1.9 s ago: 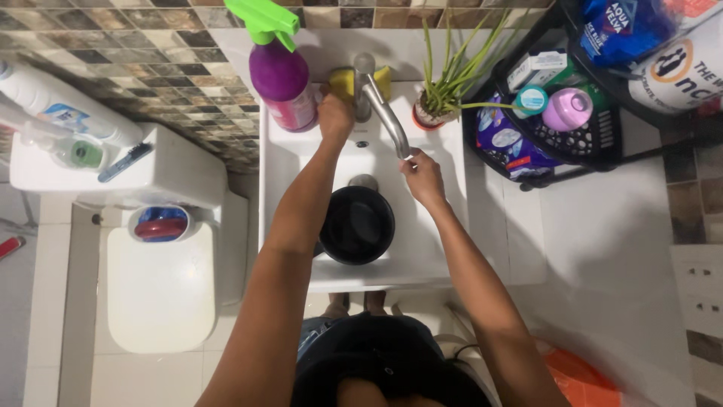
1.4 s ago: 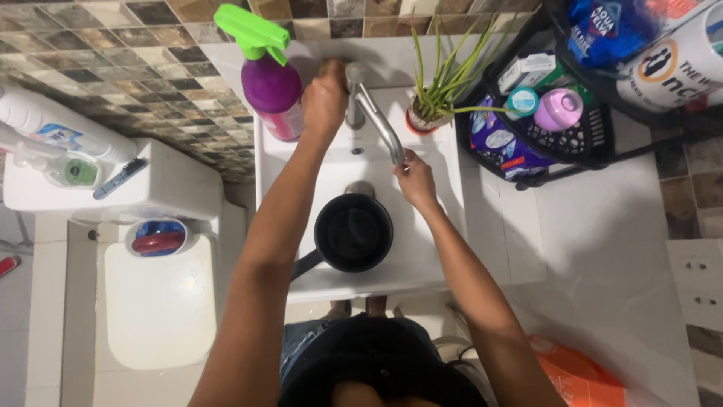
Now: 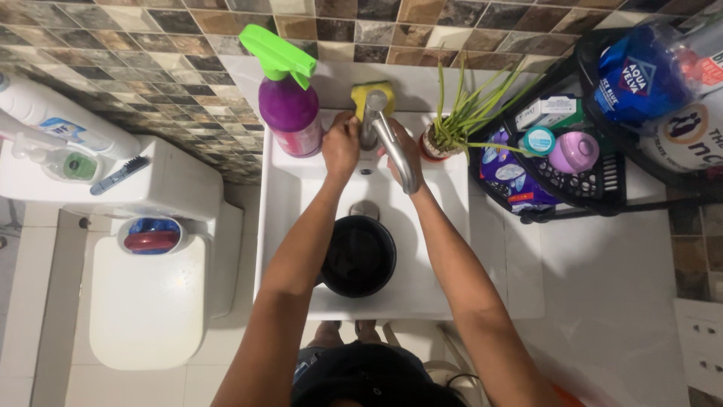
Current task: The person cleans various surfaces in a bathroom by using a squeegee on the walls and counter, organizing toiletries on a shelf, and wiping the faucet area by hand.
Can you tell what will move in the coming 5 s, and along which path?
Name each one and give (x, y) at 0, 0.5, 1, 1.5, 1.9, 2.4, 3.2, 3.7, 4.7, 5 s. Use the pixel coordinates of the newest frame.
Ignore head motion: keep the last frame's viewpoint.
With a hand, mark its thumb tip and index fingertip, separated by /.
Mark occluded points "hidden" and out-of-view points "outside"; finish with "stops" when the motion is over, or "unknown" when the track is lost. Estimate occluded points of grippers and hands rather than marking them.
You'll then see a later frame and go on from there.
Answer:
purple spray bottle with green trigger: (289, 106) (289, 106) (289, 106) (289, 106) (292, 103) (303, 85) (314, 82) (313, 92) (87, 226) (94, 277)
clear pump soap bottle: (68, 163) (68, 163) (68, 163) (68, 163) (68, 163) (68, 163) (68, 163) (69, 157) outside outside
left hand: (353, 118)/(351, 114) (352, 131)/(343, 119) (306, 154)/(300, 154) (322, 162)/(312, 162) (263, 196)/(249, 175) (230, 205)/(215, 186) (121, 213)/(95, 208) (103, 171)/(57, 163) (24, 289)/outside outside
right hand: (387, 142)/(385, 117) (390, 152)/(395, 127) (385, 191)/(390, 183) (354, 207)/(364, 207) (299, 147)/(327, 98) (287, 106)/(338, 61) (301, 107)/(350, 64) (296, 117)/(345, 78) (84, 256)/(95, 196) (90, 303)/(95, 252)

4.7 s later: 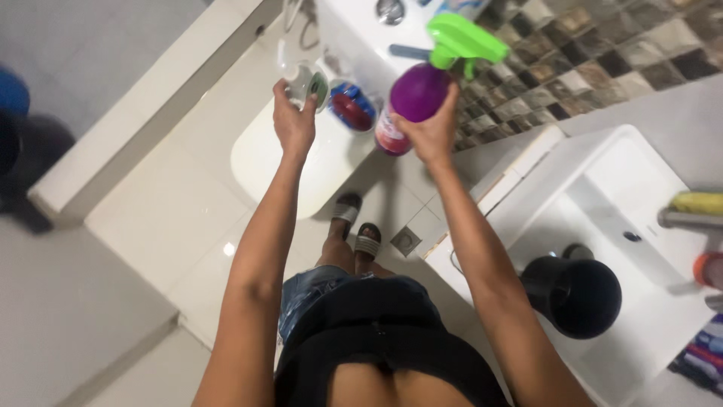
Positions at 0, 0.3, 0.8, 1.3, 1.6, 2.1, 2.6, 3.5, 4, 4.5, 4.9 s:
purple spray bottle with green trigger: (418, 94) (339, 120) (301, 111) stops
clear pump soap bottle: (303, 84) (249, 97) (234, 47) (261, 44) (300, 46) (416, 64) (630, 168) (663, 147) (659, 155) (662, 166) (662, 166)
left hand: (314, 94)/(284, 78) (265, 113)/(234, 104) (252, 73)/(224, 54) (274, 72)/(250, 53) (309, 75)/(290, 54) (409, 94)/(401, 64) (600, 170)/(621, 133) (629, 148)/(659, 121) (623, 152)/(651, 126) (618, 162)/(654, 127) (538, 158)/(534, 155)
right hand: (394, 115)/(449, 76) (320, 138)/(357, 101) (288, 124)/(318, 93) (286, 126)/(305, 102) (295, 116)/(304, 101) (357, 144)/(364, 131) (547, 199)/(566, 192) (602, 172)/(643, 160) (600, 178)/(637, 168) (599, 186)/(628, 178) (548, 160)/(547, 158)

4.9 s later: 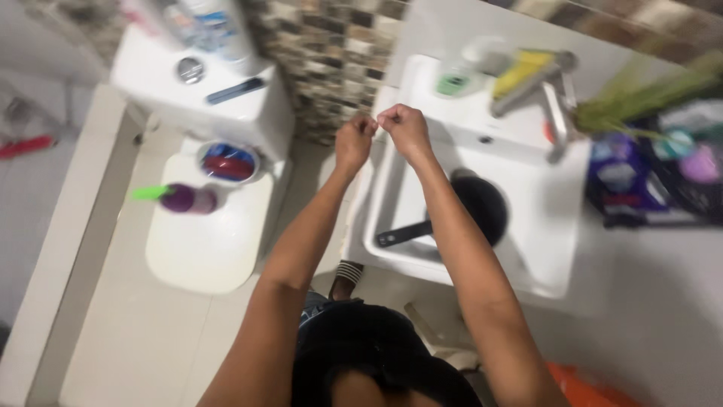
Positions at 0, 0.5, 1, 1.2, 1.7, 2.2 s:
clear pump soap bottle: (459, 76) (459, 76) (459, 76) (459, 76) (463, 74) (479, 88)
blue-gray cleaning brush: (235, 90) (235, 90) (235, 90) (236, 90) (304, 88) (423, 61)
left hand: (372, 122)/(370, 122) (253, 130)/(243, 115) (223, 113)/(218, 99) (220, 113)/(215, 107) (293, 123)/(290, 120) (390, 73)/(390, 61)
right hand: (380, 119)/(381, 118) (289, 145)/(292, 134) (312, 138)/(319, 135) (313, 135)/(320, 133) (436, 82)/(494, 85) (446, 93)/(516, 84)

